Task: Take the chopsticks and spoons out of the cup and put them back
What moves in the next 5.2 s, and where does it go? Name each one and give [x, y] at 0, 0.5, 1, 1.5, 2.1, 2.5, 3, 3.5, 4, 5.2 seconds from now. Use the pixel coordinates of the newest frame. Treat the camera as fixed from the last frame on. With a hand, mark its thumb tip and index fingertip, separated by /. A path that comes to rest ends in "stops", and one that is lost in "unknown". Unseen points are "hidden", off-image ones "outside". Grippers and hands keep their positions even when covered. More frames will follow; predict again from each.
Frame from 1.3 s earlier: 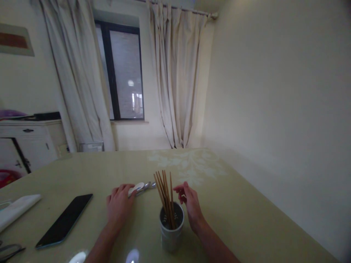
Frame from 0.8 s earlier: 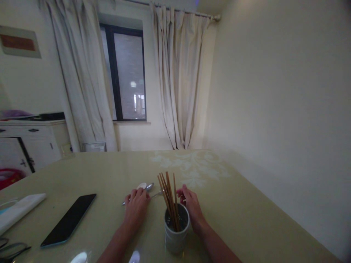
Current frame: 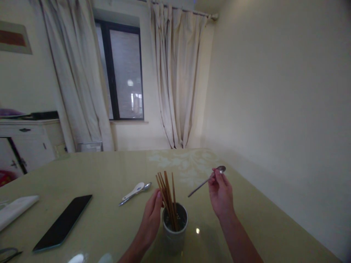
grey utensil cup: [175, 230] [175, 230] [175, 230] [175, 230] [175, 230] [175, 230] [175, 230] [175, 230] [175, 230] [175, 218]
bunch of wooden chopsticks: [169, 200] [169, 200] [169, 200] [169, 200] [169, 200] [169, 200] [169, 200] [169, 200] [169, 200] [179, 183]
slim metal spoon with small bowl: [207, 181] [179, 200] [174, 207] [171, 202] [171, 202] [171, 202] [171, 202] [171, 202] [171, 202] [174, 193]
metal spoon with larger bowl: [137, 193] [137, 193] [142, 190] [147, 197] [160, 193] [177, 191] [202, 188] [181, 203] [180, 207] [182, 193]
white ceramic spoon: [134, 190] [134, 190] [134, 190] [134, 190] [134, 190] [134, 190] [134, 190] [147, 192] [162, 191] [179, 208]
left hand: [161, 192]/[164, 191] [164, 192]/[168, 193] [137, 197]/[142, 191] [144, 196]/[145, 196] [154, 198]/[159, 196] [165, 198]/[169, 200] [167, 198]/[171, 196] [143, 194]/[148, 188] [158, 195]/[160, 199] [178, 228]/[176, 197]
right hand: [214, 171]/[212, 170] [179, 189]/[179, 190] [173, 196]/[175, 198] [183, 185]/[180, 188] [174, 191]/[172, 195] [177, 191]/[175, 192] [212, 174]/[210, 173] [188, 187]/[188, 187] [173, 193]/[175, 196] [182, 198]/[180, 193]

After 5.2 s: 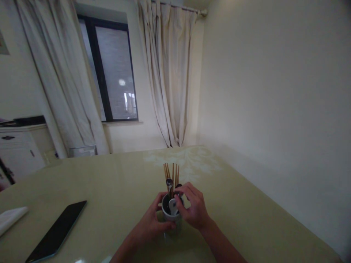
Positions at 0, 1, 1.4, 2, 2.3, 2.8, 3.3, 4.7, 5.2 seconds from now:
grey utensil cup: [172, 216] [209, 175] [210, 178] [210, 178] [210, 178] [209, 175] [197, 179] [157, 227] [156, 226]
bunch of wooden chopsticks: [173, 183] [212, 159] [213, 159] [213, 159] [213, 159] [213, 159] [199, 161] [117, 172] [116, 213]
slim metal spoon with small bowl: [169, 192] [208, 160] [209, 160] [209, 160] [209, 160] [208, 161] [195, 163] [151, 204] [151, 196]
metal spoon with larger bowl: [178, 191] [214, 167] [215, 167] [215, 167] [215, 167] [214, 167] [202, 169] [159, 207] [152, 207]
white ceramic spoon: [173, 207] [207, 168] [207, 168] [206, 167] [206, 167] [206, 167] [194, 171] [155, 213] [158, 212]
left hand: [175, 226]/[172, 196] [170, 207]/[170, 206] [166, 214]/[177, 204] [172, 220]/[177, 218] [171, 222]/[174, 220] [170, 211]/[169, 218] [171, 204]/[173, 202] [89, 132]/[99, 147] [144, 180]/[144, 185]
right hand: [177, 197]/[175, 192] [202, 171]/[213, 166] [190, 179]/[199, 167] [151, 239]/[153, 209] [152, 241]/[152, 208] [200, 170]/[219, 167] [192, 179]/[199, 172] [155, 248]/[154, 199] [156, 249]/[154, 198]

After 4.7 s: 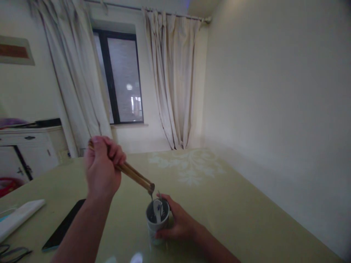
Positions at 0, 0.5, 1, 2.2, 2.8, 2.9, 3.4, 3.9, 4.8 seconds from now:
grey utensil cup: [159, 224] [157, 223] [159, 222] [168, 221] stops
bunch of wooden chopsticks: [124, 167] [122, 208] [125, 213] [136, 201] stops
slim metal spoon with small bowl: [153, 200] [153, 192] [155, 190] [163, 191] [163, 191] [163, 191] [163, 191] [160, 194] [164, 199]
metal spoon with larger bowl: [161, 205] [154, 205] [157, 204] [163, 198] [183, 188] [187, 183] [165, 188] [149, 185] [133, 193]
white ceramic spoon: [157, 210] [160, 210] [161, 209] [170, 208] stops
left hand: [102, 133]/[109, 146] [148, 180]/[147, 185] [153, 195]/[153, 190] [160, 195]/[163, 192] [159, 195]/[167, 197] [159, 194]/[167, 197] [157, 193]/[160, 191] [143, 191]/[149, 188] [128, 195]/[130, 196]
right hand: [157, 244]/[156, 197] [157, 245]/[156, 197] [159, 244]/[158, 196] [166, 200]/[166, 196] [192, 180]/[194, 178] [198, 176]/[200, 175] [178, 184]/[180, 185] [176, 186]/[172, 186] [170, 193]/[170, 193]

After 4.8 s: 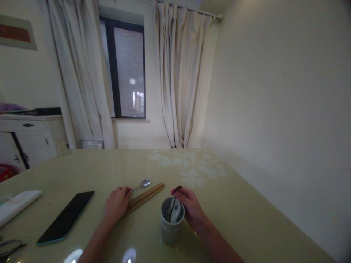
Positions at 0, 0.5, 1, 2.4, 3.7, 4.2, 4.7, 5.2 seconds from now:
bunch of wooden chopsticks: [140, 200] [146, 197] [152, 200] [146, 204] stops
slim metal spoon with small bowl: [173, 202] [178, 200] [198, 182] [152, 192] [148, 194] stops
metal spoon with larger bowl: [134, 190] [138, 188] [138, 188] [138, 188] [144, 192] stops
white ceramic spoon: [176, 211] [176, 211] [176, 211] [176, 212] [179, 186] [168, 194] [133, 186] [135, 191]
left hand: [128, 191]/[129, 192] [144, 193]/[144, 190] [152, 200]/[154, 198] [140, 195]/[145, 195] [139, 191]/[142, 192] [155, 203]/[167, 193] [126, 189]/[132, 188] [128, 192]/[134, 193]
right hand: [175, 193]/[173, 193] [179, 190]/[178, 188] [206, 176]/[207, 174] [173, 205]/[176, 200] [186, 181]/[189, 184] [172, 190]/[175, 192] stops

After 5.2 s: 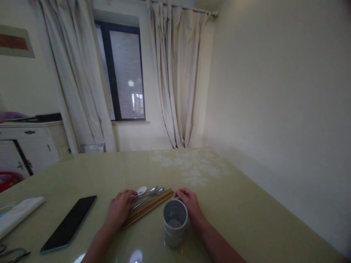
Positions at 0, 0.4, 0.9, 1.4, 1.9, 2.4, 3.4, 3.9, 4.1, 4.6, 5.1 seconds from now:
wooden chopstick: hidden hidden hidden [166, 199] [185, 182] [184, 196] [174, 195] stops
wooden chopstick: hidden hidden hidden hidden hidden hidden [172, 198] [208, 177] [199, 184] [181, 195] [175, 195]
wooden chopstick: hidden hidden hidden hidden hidden hidden hidden hidden hidden [161, 198] [170, 199]
left hand: [131, 195]/[137, 195] [134, 194]/[140, 192] [154, 207]/[156, 209] [162, 205]/[163, 207] [156, 197]/[157, 199] [154, 208]/[156, 210] [169, 208]/[173, 199] [152, 203]/[153, 206] [153, 205]/[155, 207] [161, 200]/[163, 203] unknown
right hand: [175, 189]/[176, 195] [176, 188]/[177, 194] [181, 186]/[182, 189] [175, 191]/[177, 196] [201, 175]/[199, 176] [186, 186]/[183, 185] [175, 192]/[173, 197] [212, 172]/[209, 169] [203, 176]/[200, 169] [180, 189]/[178, 193] [178, 189]/[175, 196]

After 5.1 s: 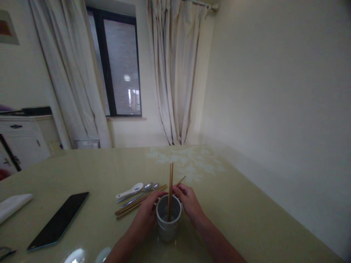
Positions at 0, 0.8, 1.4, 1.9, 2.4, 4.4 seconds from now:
wooden chopstick: [165, 195] [183, 188] [176, 190] [170, 192] stops
wooden chopstick: hidden hidden [154, 200] [159, 197] [174, 189] [177, 195]
right hand: [173, 185]/[170, 193] [187, 177]/[183, 174] [178, 182]/[174, 191] [173, 187]/[172, 195] [185, 177]/[183, 181] [167, 192]/[172, 204]

